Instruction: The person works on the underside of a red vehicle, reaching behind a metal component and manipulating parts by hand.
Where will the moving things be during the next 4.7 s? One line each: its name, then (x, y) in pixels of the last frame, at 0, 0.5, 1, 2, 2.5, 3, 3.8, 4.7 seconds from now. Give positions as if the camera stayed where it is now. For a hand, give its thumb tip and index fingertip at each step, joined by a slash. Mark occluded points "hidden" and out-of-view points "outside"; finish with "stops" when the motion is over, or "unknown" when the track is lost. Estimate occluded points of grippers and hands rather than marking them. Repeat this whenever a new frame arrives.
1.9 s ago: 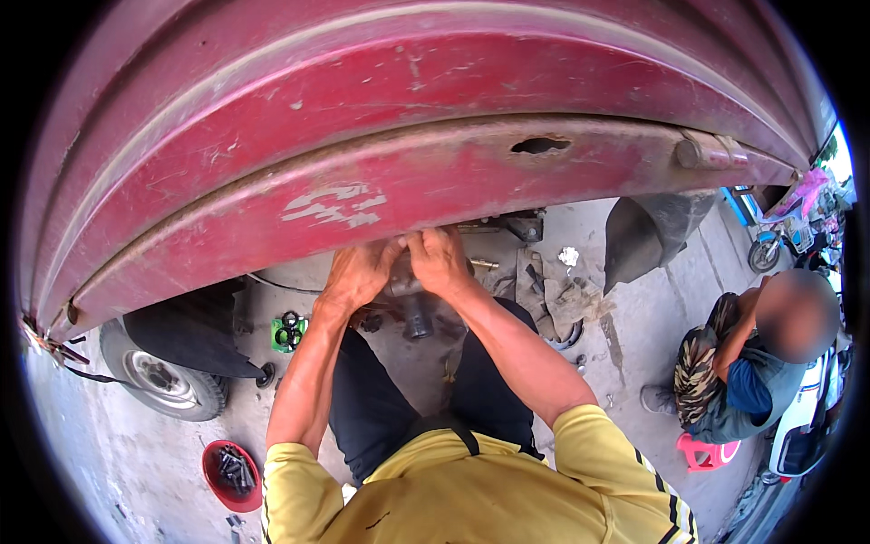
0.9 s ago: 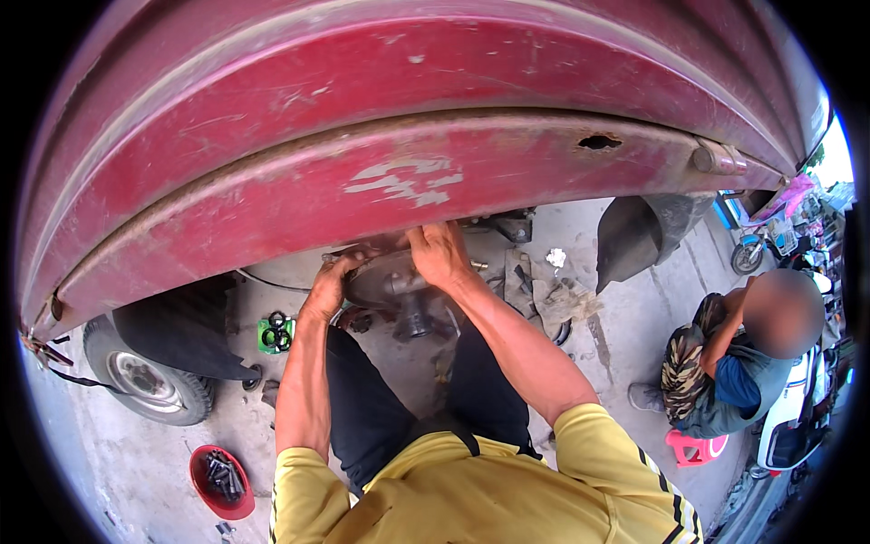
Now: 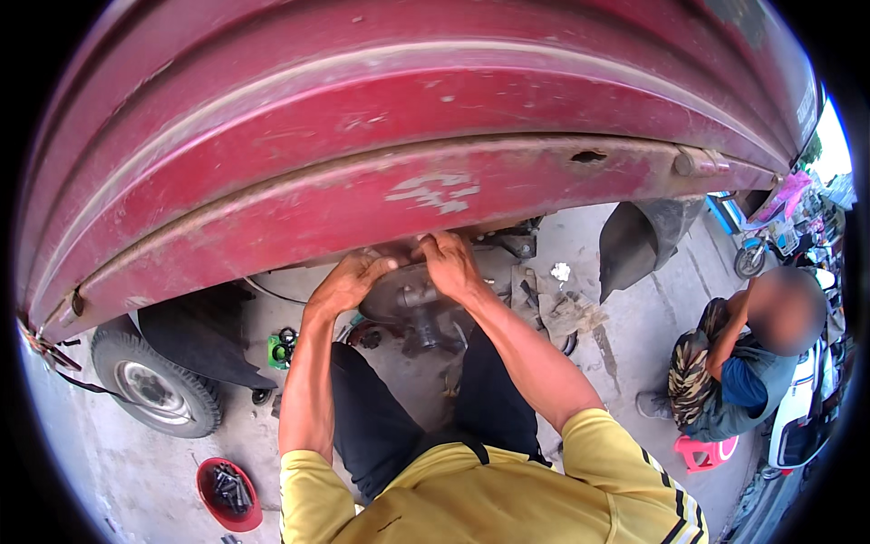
small silver wrench: hidden hidden hidden (503, 275) (441, 354) stops
dark metal wrench: hidden hidden hidden hidden hidden hidden (486, 294) (416, 257)
left hand: (398, 261)/(388, 277) (408, 258)/(395, 263) (406, 261)/(399, 265) (379, 258)/(380, 260) (374, 255)/(366, 255) (358, 252)/(358, 247) (374, 259)/(381, 266) (383, 256)/(379, 275)
right hand: (424, 236)/(418, 240) (417, 234)/(414, 236) (406, 236)/(413, 233) (528, 274)/(524, 273) (480, 363)/(483, 356) (458, 409)/(459, 405) (516, 286)/(512, 281) (429, 237)/(434, 232)

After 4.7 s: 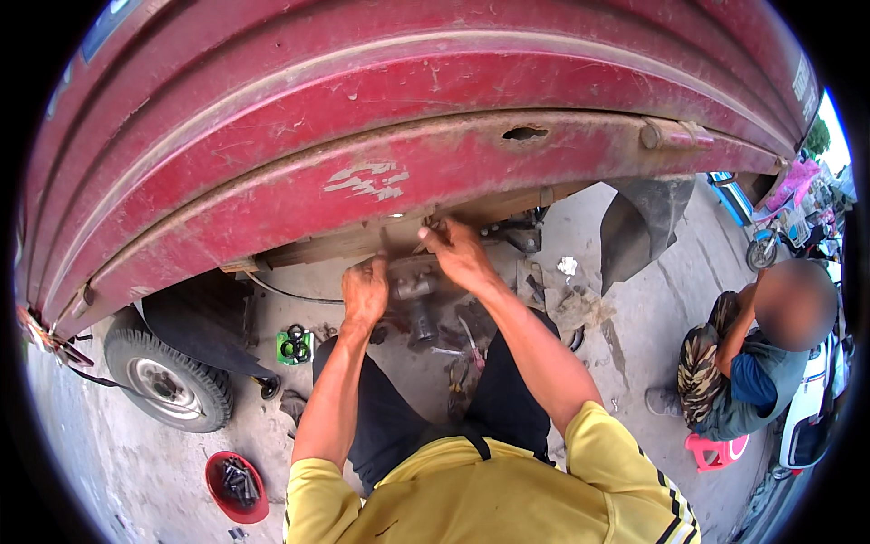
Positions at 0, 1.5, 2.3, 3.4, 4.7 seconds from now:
dark metal wrench: (412, 252) hidden hidden hidden (359, 263)
left hand: (380, 251)/(378, 271) (384, 263)/(391, 266) (389, 263)/(393, 263) (377, 229)/(365, 241) (345, 252)/(352, 253)
right hand: (423, 232)/(430, 227) (388, 256)/(393, 249) (398, 282)/(410, 258) (393, 287)/(403, 266) (397, 284)/(404, 260)

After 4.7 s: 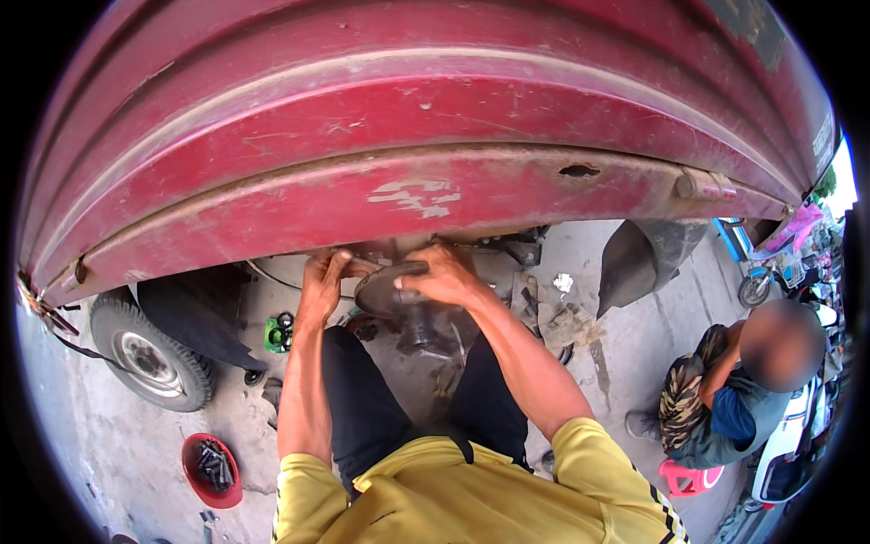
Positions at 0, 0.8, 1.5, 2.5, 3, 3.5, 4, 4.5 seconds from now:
dark metal wrench: (362, 261) (358, 264) (372, 254) (362, 270) (358, 277) (356, 265) (359, 253) (361, 239)
left hand: (348, 249)/(355, 250) (351, 257)/(367, 262) (360, 249)/(365, 253) (374, 244)/(380, 256) (350, 277)/(369, 275) (342, 264)/(356, 261) (380, 246)/(378, 250) (376, 244)/(373, 248)

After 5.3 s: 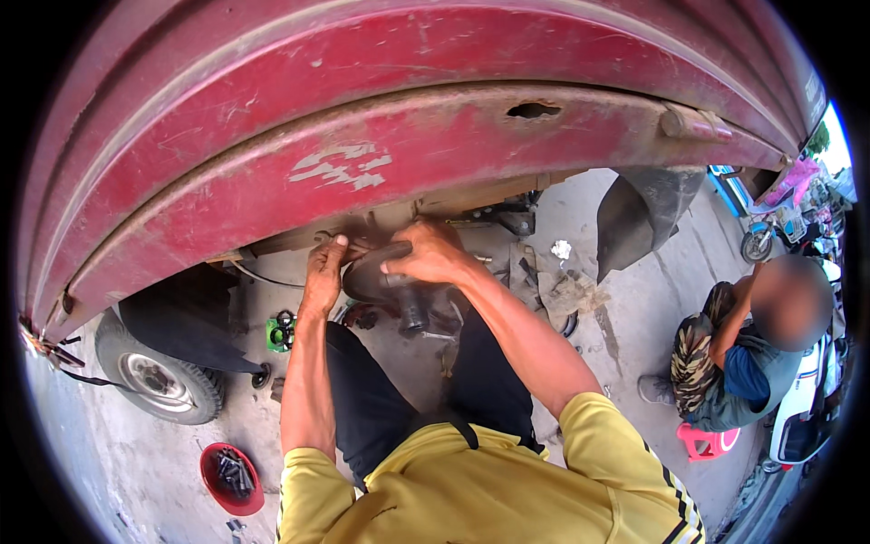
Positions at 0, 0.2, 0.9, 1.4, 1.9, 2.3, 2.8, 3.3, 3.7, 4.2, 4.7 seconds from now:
left hand: (343, 236)/(364, 248) (338, 251)/(360, 255) (340, 236)/(354, 244) (376, 227)/(372, 236) (382, 221)/(368, 225) (355, 223)/(356, 237) (351, 239)/(357, 240) (379, 244)/(375, 248) (388, 238)/(379, 239) (386, 241)/(381, 234) (398, 243)/(386, 251)
right hand: (388, 270)/(399, 242) (389, 271)/(401, 239) (388, 271)/(395, 244) (385, 273)/(395, 241) (385, 273)/(392, 243) (385, 273)/(389, 246) (387, 272)/(395, 243) (390, 265)/(401, 242) (390, 260)/(401, 236) (379, 220)/(395, 203) (367, 214)/(372, 193)

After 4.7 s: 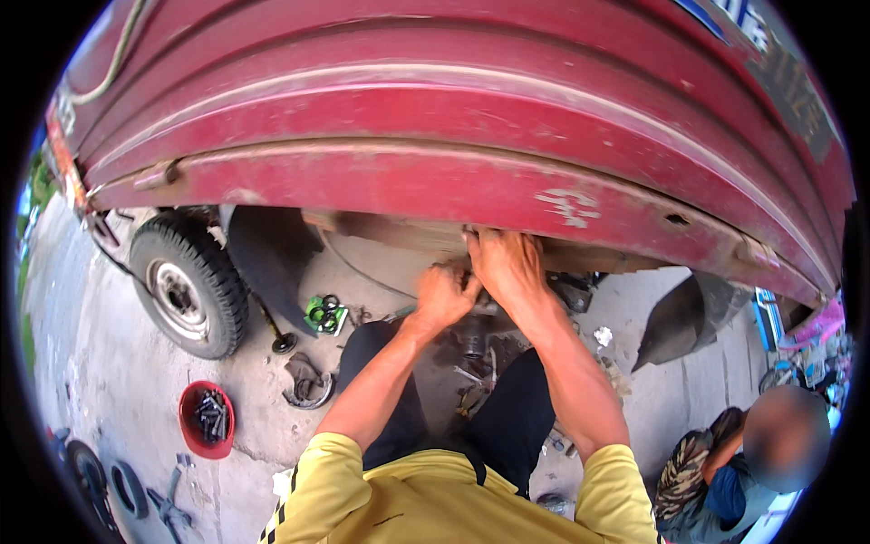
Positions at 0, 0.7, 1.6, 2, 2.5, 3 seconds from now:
dark metal wrench: hidden hidden hidden hidden (456, 264) (435, 278)
left hand: (485, 276)/(470, 279) (493, 274)/(479, 279) (478, 259)/(469, 271) (471, 253)/(458, 261) (451, 246)/(454, 251) (418, 268)/(431, 277)
right hand: (476, 241)/(486, 225) (467, 239)/(474, 225) (475, 293)/(482, 274) (468, 293)/(477, 279) (465, 299)/(475, 277) (468, 302)/(477, 280)

